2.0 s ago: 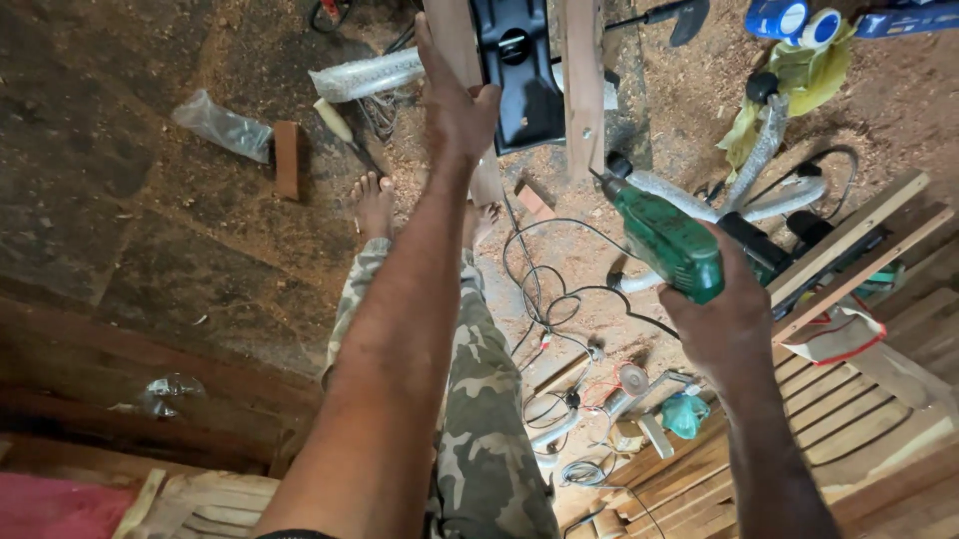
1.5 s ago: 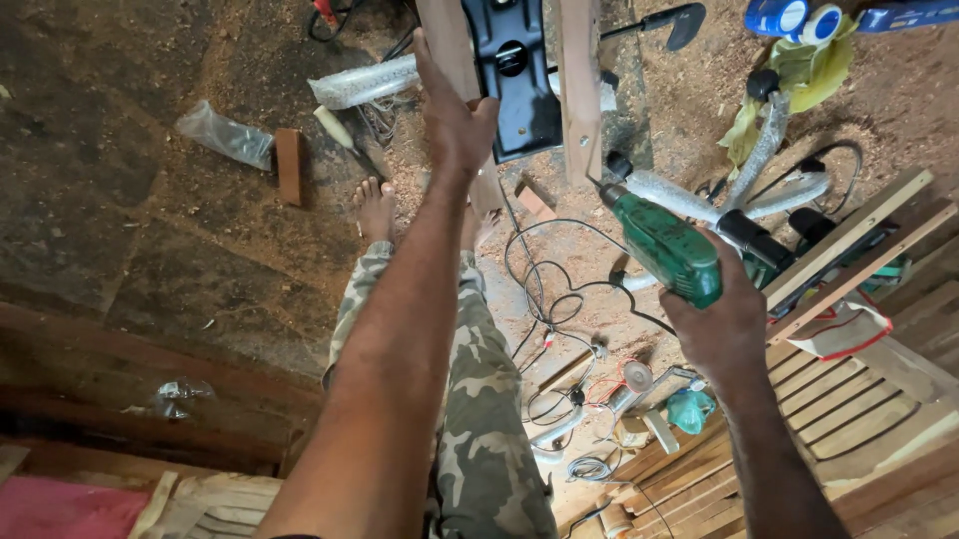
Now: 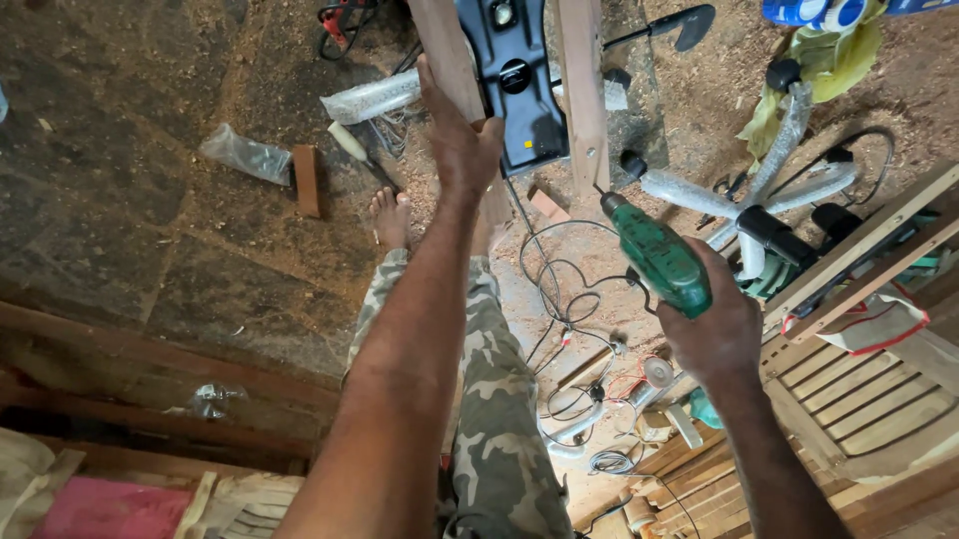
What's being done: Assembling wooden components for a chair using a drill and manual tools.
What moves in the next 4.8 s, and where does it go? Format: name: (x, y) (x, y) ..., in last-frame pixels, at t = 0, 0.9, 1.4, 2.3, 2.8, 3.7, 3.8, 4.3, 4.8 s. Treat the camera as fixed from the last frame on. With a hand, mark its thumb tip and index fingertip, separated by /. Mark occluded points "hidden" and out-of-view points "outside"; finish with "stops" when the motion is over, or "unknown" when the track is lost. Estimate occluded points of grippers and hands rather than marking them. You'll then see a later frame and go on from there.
green corded electric drill: (659, 256) (658, 252) (638, 240) (591, 339) (551, 318) (544, 317) (544, 311) (532, 310) (531, 305)
swivel chair base with black plate and wooden rails: (515, 78) (515, 76) (518, 85) (512, 91) (518, 102) (517, 98) (519, 98) (514, 86) (514, 83)
right hand: (663, 305)/(696, 237) (664, 301)/(695, 234) (649, 290)/(677, 224) (582, 381)/(625, 328) (538, 359)/(586, 311) (537, 361)/(573, 307) (538, 357)/(574, 302) (525, 350)/(561, 299) (528, 346)/(561, 294)

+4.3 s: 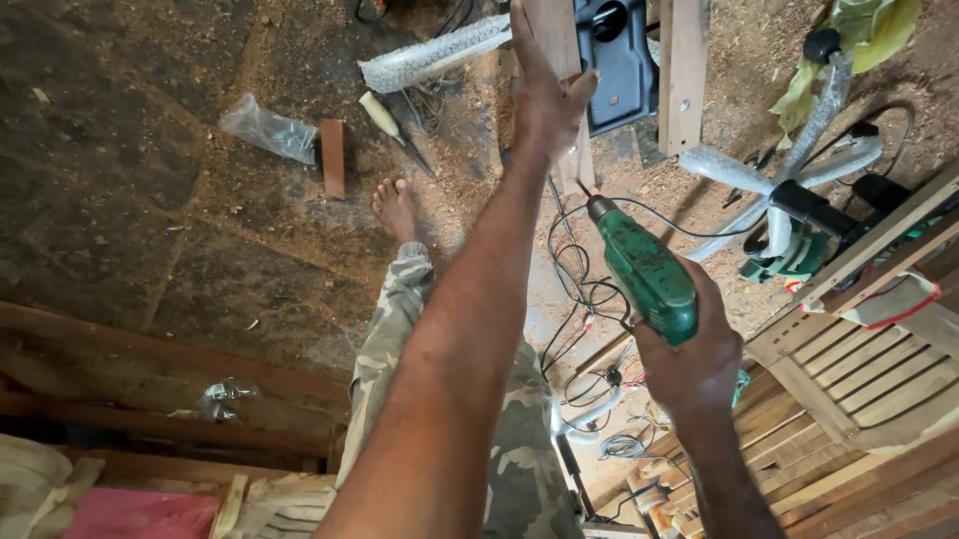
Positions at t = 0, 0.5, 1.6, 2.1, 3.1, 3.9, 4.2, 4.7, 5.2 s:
green corded electric drill: (647, 274) (646, 269) (640, 263) (639, 262) (641, 260) (640, 259) (751, 367) (789, 319) (799, 278)
swivel chair base with black plate and wooden rails: (611, 30) (612, 27) (610, 26) (610, 27) (616, 26) (610, 2) (639, 20) (609, 38) (606, 40)
left hand: (593, 75)/(505, 8) (591, 76)/(502, 9) (587, 78)/(502, 8) (588, 76)/(503, 7) (590, 73)/(503, 4) (580, 68)/outside outside (598, 159)/(557, 155) (626, 131)/(595, 124)
right hand: (639, 318)/(685, 259) (642, 313)/(684, 254) (640, 310)/(675, 246) (640, 306)/(675, 244) (646, 310)/(677, 241) (640, 333)/(685, 263) (746, 421)/(783, 351) (771, 368)/(810, 322) (786, 322)/(812, 288)

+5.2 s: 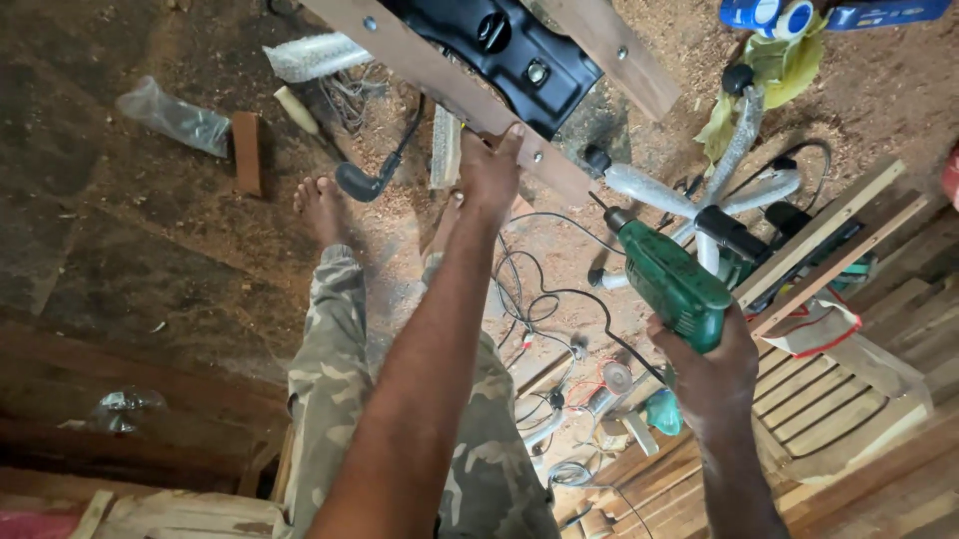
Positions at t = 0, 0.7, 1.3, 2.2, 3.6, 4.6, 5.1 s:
green corded electric drill: (671, 281) (664, 274) (654, 269) (646, 266) (645, 257) (644, 243) (650, 231)
swivel chair base with black plate and wooden rails: (494, 36) (499, 36) (500, 39) (499, 36) (493, 31) (508, 15) outside
left hand: (518, 129)/(493, 122) (519, 125)/(495, 123) (520, 118)/(493, 131) (522, 116)/(497, 130) (517, 114)/(482, 126) (526, 96)/(489, 105) (520, 81)/(480, 94)
right hand: (657, 326)/(685, 293) (659, 318)/(699, 267) (655, 322)/(690, 250) (649, 321)/(685, 248) (656, 308)/(684, 236) (661, 295)/(680, 218) (652, 278)/(681, 202)

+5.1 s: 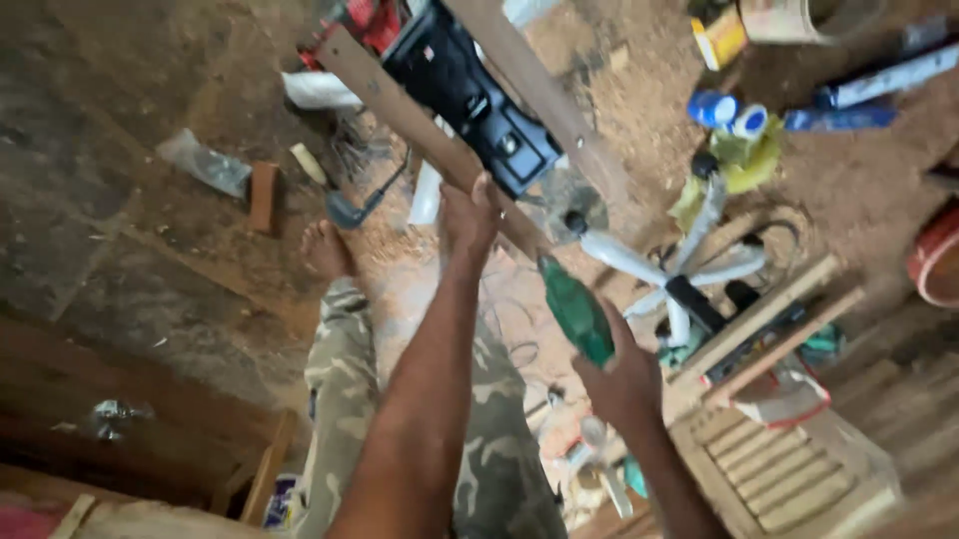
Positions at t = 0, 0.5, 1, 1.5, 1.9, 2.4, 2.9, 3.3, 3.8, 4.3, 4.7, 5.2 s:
green corded electric drill: (575, 310) (712, 281) (706, 258) (703, 248) (700, 247) (681, 253) (683, 251) (681, 250) (678, 248) (679, 247) (676, 246) (671, 249)
swivel chair base with black plate and wooden rails: (475, 105) (446, 100) (441, 110) (443, 112) (449, 115) (449, 118) stops
left hand: (484, 174)/(454, 177) (593, 100)/(588, 66) (589, 101)/(555, 103) (594, 95)/(555, 105) (593, 100)/(553, 110) (593, 101)/(558, 109) (594, 103)/(559, 112) (593, 104)/(557, 110) (593, 103)/(557, 117) (594, 107)/(557, 118) (595, 108)/(555, 121) (585, 115)/(558, 117)
right hand: (574, 350)/(602, 289) (697, 325)/(724, 299) (693, 296)/(716, 270) (694, 290)/(721, 263) (698, 291)/(730, 237) (695, 300)/(717, 232) (691, 294)/(715, 226) (683, 290)/(710, 227) (690, 288)/(711, 227) (694, 290)/(711, 225) (692, 288)/(709, 223) (674, 293)/(699, 225)

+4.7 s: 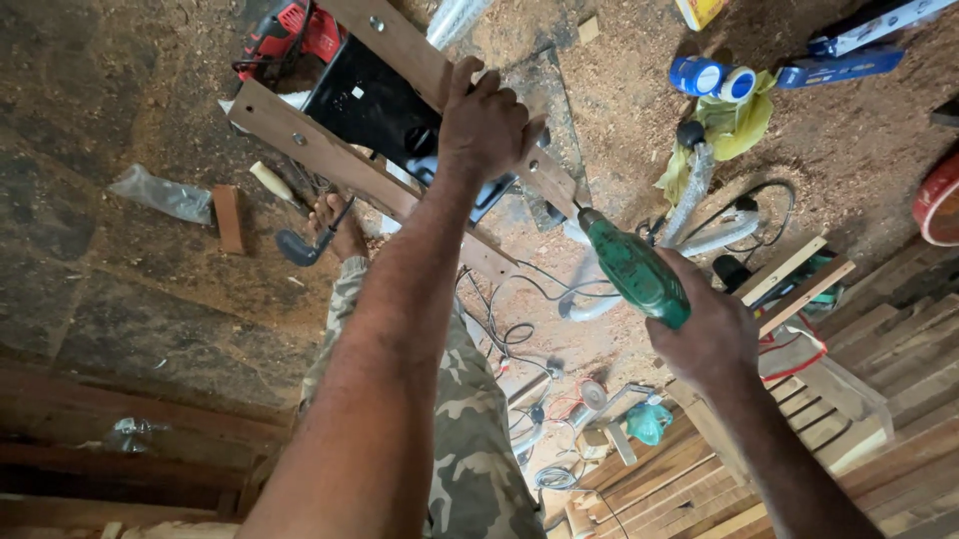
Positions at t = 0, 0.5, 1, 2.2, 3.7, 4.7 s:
green corded electric drill: (635, 269) (629, 276) (628, 444) (482, 499) (587, 503) (568, 395)
swivel chair base with black plate and wooden rails: (397, 118) (401, 120) (352, 93) (745, 408) hidden hidden
swivel chair base with black plate and wooden rails: hidden hidden hidden outside outside (480, 498)
left hand: (545, 118)/(505, 133) (534, 128)/(507, 128) (521, 116)/(494, 116) (519, 475)/(513, 471) (610, 489)/(607, 487) (580, 394)/(579, 389)
right hand: (653, 314)/(668, 245) (633, 322)/(658, 248) (622, 500)/(657, 439) outside outside (476, 385)/(472, 386)

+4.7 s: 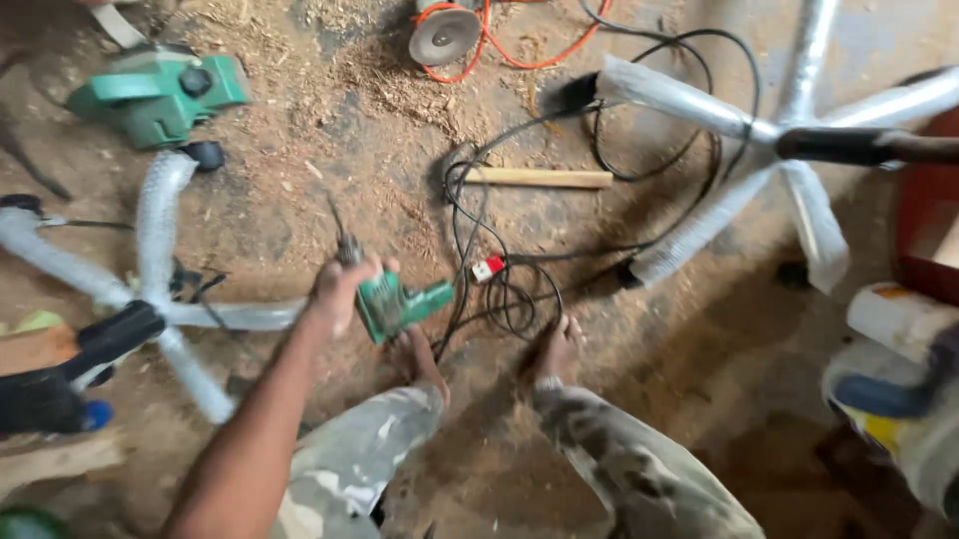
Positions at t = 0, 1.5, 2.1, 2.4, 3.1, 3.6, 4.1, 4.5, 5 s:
green corded electric drill: (387, 299) (370, 161) (388, 162) (379, 175) (382, 185) (406, 272) (417, 299) (414, 303) (408, 306)
swivel chair base with black plate and wooden rails: (884, 145) hidden hidden hidden (733, 119) stops
small metal chuck key: hidden hidden hidden hidden (428, 41) (444, 224) (402, 268) stops
left hand: (373, 270)/(375, 265) (385, 158)/(349, 146) (395, 145)/(371, 145) (387, 152)/(362, 150) (382, 148)/(345, 133) (401, 242)/(384, 223) (398, 274)/(384, 259) (400, 280)/(383, 268) (397, 284)/(382, 273)
right hand: (543, 306)/(554, 300) outside outside outside (438, 35)/(439, 31) (442, 219)/(441, 228) (408, 260)/(408, 269) stops

